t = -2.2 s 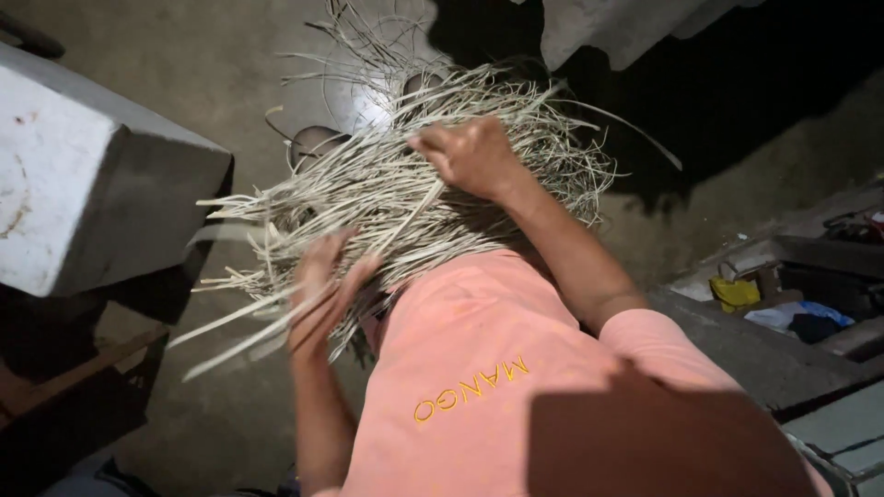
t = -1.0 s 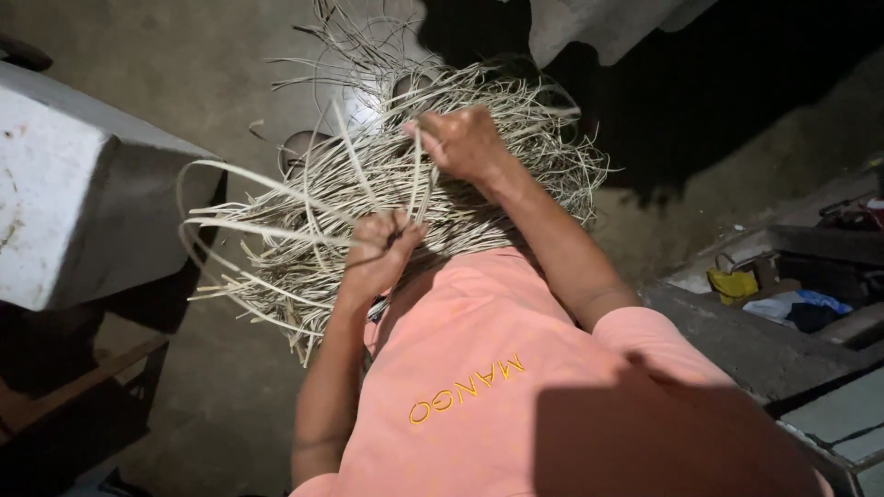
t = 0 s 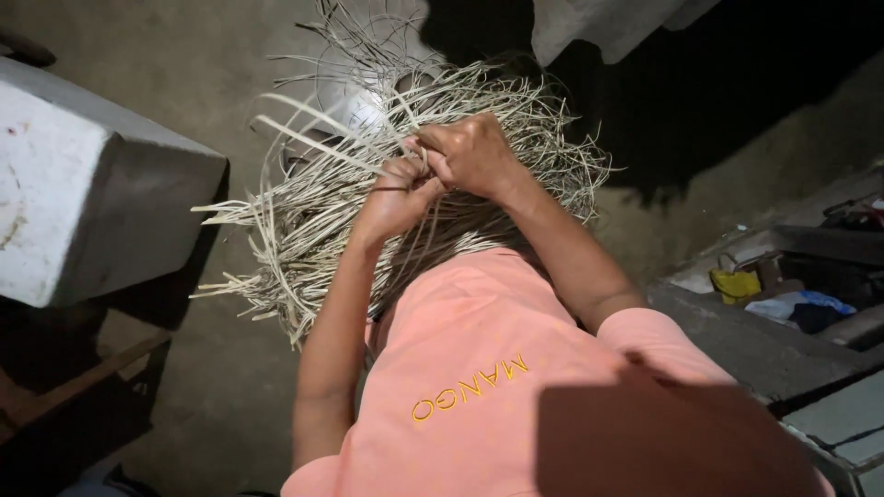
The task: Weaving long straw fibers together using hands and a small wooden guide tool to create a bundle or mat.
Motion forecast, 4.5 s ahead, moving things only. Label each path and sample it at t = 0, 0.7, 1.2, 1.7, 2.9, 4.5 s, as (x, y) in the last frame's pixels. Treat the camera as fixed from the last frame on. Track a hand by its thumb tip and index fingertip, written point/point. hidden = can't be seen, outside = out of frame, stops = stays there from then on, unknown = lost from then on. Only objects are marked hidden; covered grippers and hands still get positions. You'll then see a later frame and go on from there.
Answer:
small wooden stick tool: (430, 139) (495, 111) (560, 81) (597, 90) (367, 222) (750, 49)
bunch of long curling straw strips: (401, 163) (374, 272) (265, 339) hidden (271, 190) hidden
left hand: (436, 188)/(438, 191) (410, 291)/(400, 297) (259, 370)/(262, 364) unknown
right hand: (422, 150)/(425, 145) (459, 72)/(461, 65) (539, 30)/(552, 51) (613, 34)/(591, 38) (353, 219)/(356, 233) outside

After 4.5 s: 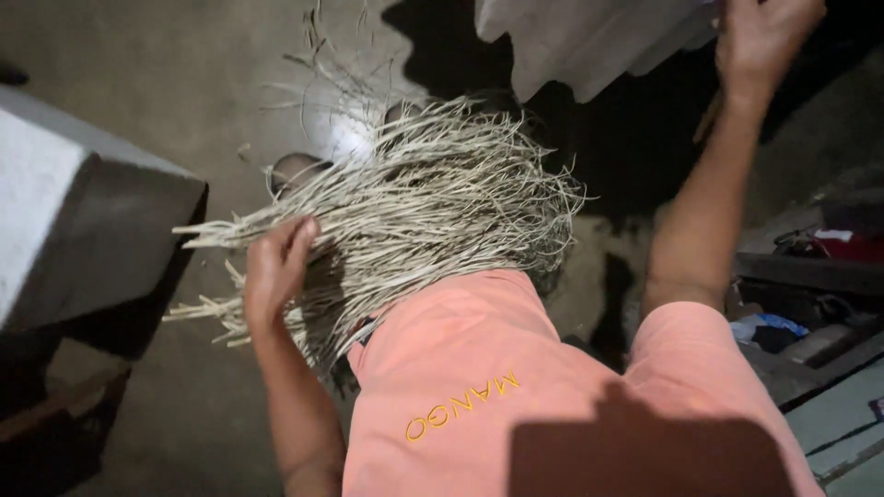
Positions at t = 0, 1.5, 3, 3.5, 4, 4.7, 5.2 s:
small wooden stick tool: (718, 97) (413, 213) hidden (447, 195) (376, 213) (376, 198) (451, 112)
small bunch of flat straw strips: hidden hidden (536, 166) (361, 187) (364, 184) (362, 216) (385, 227)
left hand: (311, 228)/(308, 221) (240, 243)/(243, 246) (173, 317)/(170, 306) (341, 235)/(346, 248) (372, 237)/(371, 247) (375, 251)/(377, 268) (370, 312)/(375, 324)
right hand: outside (393, 222)/(389, 232) unknown

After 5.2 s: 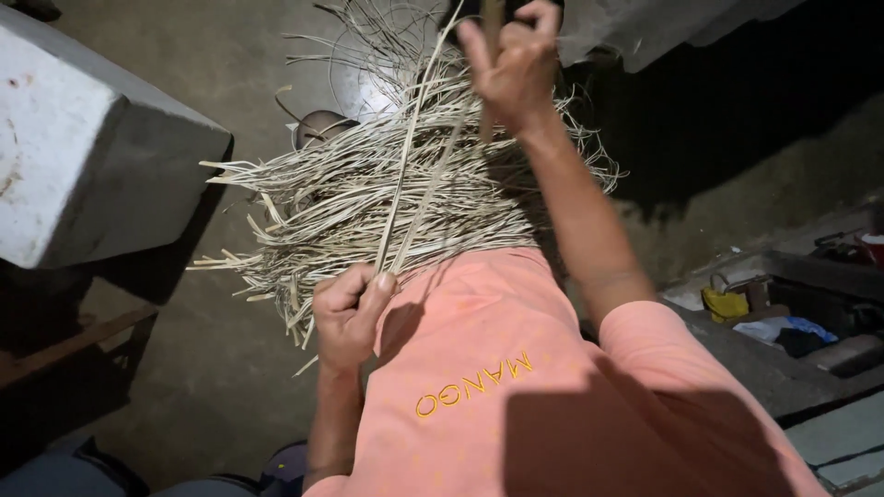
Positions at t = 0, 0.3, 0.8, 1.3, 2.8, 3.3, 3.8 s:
small wooden stick tool: (490, 62) (458, 171) (497, 82) hidden (411, 188) (512, 69) (420, 177)
small bunch of flat straw strips: (410, 186) (403, 157) (439, 181) (420, 159) (457, 134) (458, 165) (431, 215)
left hand: (389, 275)/(394, 289) (396, 226)/(402, 233) (415, 271)/(412, 292) (409, 226)/(412, 242) (424, 226)/(416, 248) (421, 260)/(417, 276) (428, 240)/(418, 271)
right hand: (462, 30)/(472, 69) (411, 153)/(439, 110) (478, 50)/(487, 89) (433, 152)/(429, 145) (384, 165)/(413, 191) (480, 55)/(485, 73) (388, 151)/(427, 179)

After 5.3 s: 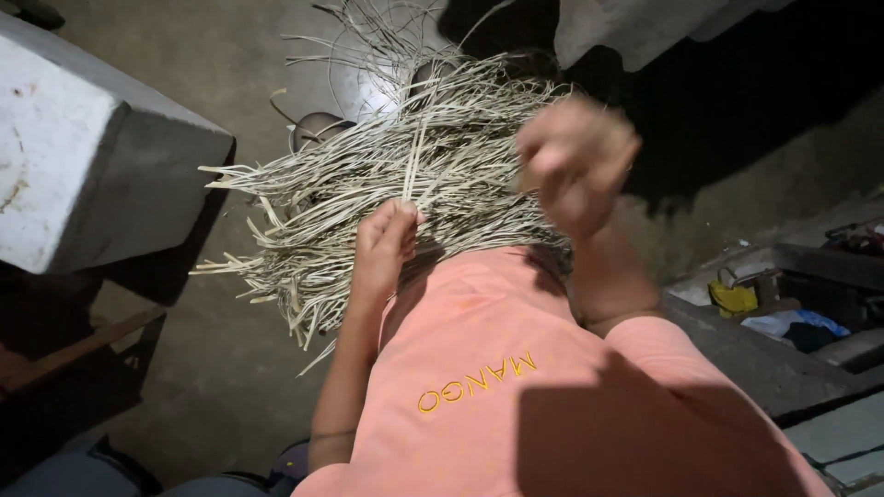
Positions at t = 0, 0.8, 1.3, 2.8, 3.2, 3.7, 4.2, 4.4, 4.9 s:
small wooden stick tool: hidden (551, 53) (444, 221) (544, 89) (559, 78) (575, 65) (441, 192) (469, 144) (501, 136)
small bunch of flat straw strips: (418, 159) (435, 193) (425, 164) (419, 164) (430, 207) (452, 178) (422, 166) (437, 173) (409, 166)
left hand: (409, 210)/(421, 221) (392, 264)/(400, 285) (398, 229)/(408, 249) (404, 236)/(416, 253) (425, 215)/(435, 230) (417, 243)/(416, 264) (430, 213)/(421, 240) (430, 239)/(419, 262) (389, 225)/(389, 240)
right hand: (554, 158)/(522, 164) (529, 8)/(536, 49) (406, 208)/(407, 215) (537, 46)/(516, 63) (420, 173)/(438, 186) (559, 26)/(558, 70) (400, 168)/(433, 186) (443, 102)/(456, 137) (492, 98)/(483, 113)

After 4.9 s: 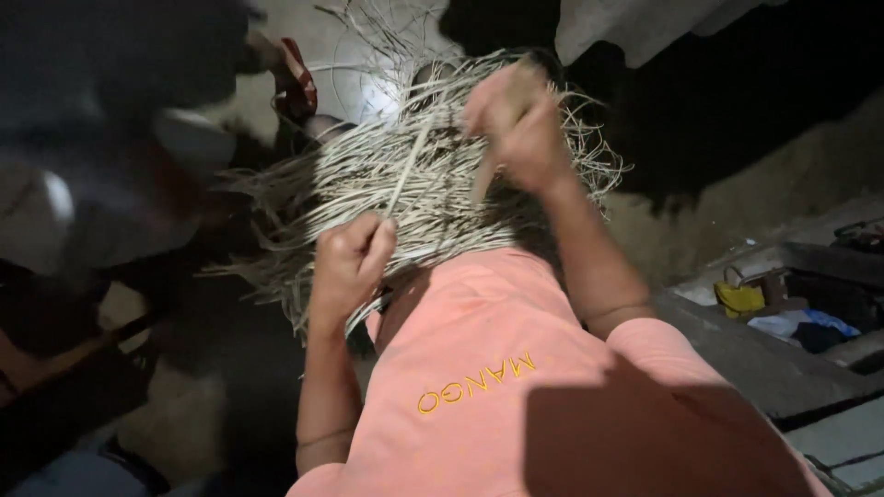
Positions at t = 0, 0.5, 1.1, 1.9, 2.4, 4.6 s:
small wooden stick tool: (499, 138) (464, 131) (446, 192) (507, 123) (548, 99) (604, 56)
small bunch of flat straw strips: (407, 168) (423, 199) (396, 172) (334, 262) (346, 213) (249, 299)
left hand: (388, 228)/(389, 243) (404, 264)/(388, 287) (383, 216)/(377, 242) (295, 307)/(293, 314) (265, 264)/(280, 273) (220, 361)/(198, 341)
right hand: (489, 100)/(481, 115) (433, 99)/(451, 125) (412, 163)/(414, 190) (492, 70)/(491, 107) (532, 61)/(526, 81) (589, 15)/(590, 48)

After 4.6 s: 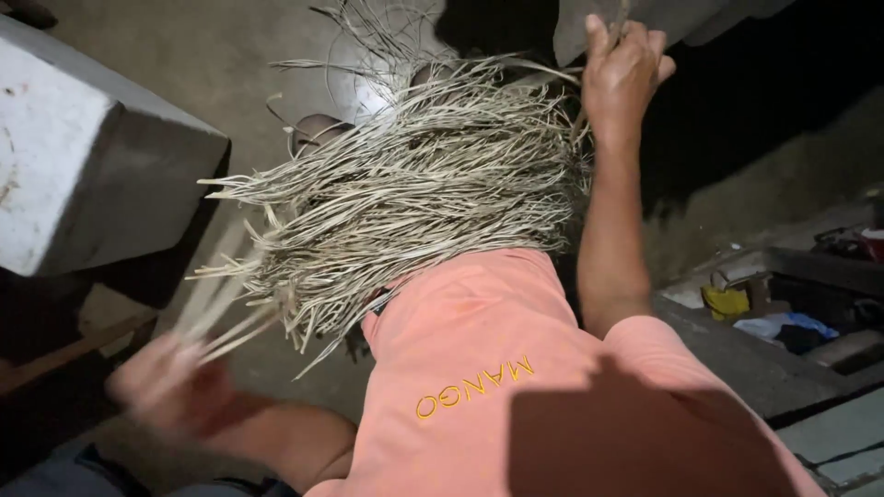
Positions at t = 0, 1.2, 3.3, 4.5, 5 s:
small wooden stick tool: (605, 58) (428, 223) (488, 106) (444, 124) hidden
small bunch of flat straw strips: (249, 297) (393, 245) (288, 248) (406, 165) (412, 156)
left hand: (217, 360)/(195, 339) (395, 279)/(379, 280) (83, 413)/(114, 412) (408, 219)/(406, 234) (370, 212)/(392, 203)
right hand: (591, 18)/(591, 51) (370, 189)/(411, 231) (476, 59)/(476, 101) (428, 113)/(443, 140) (511, 100)/(561, 120)

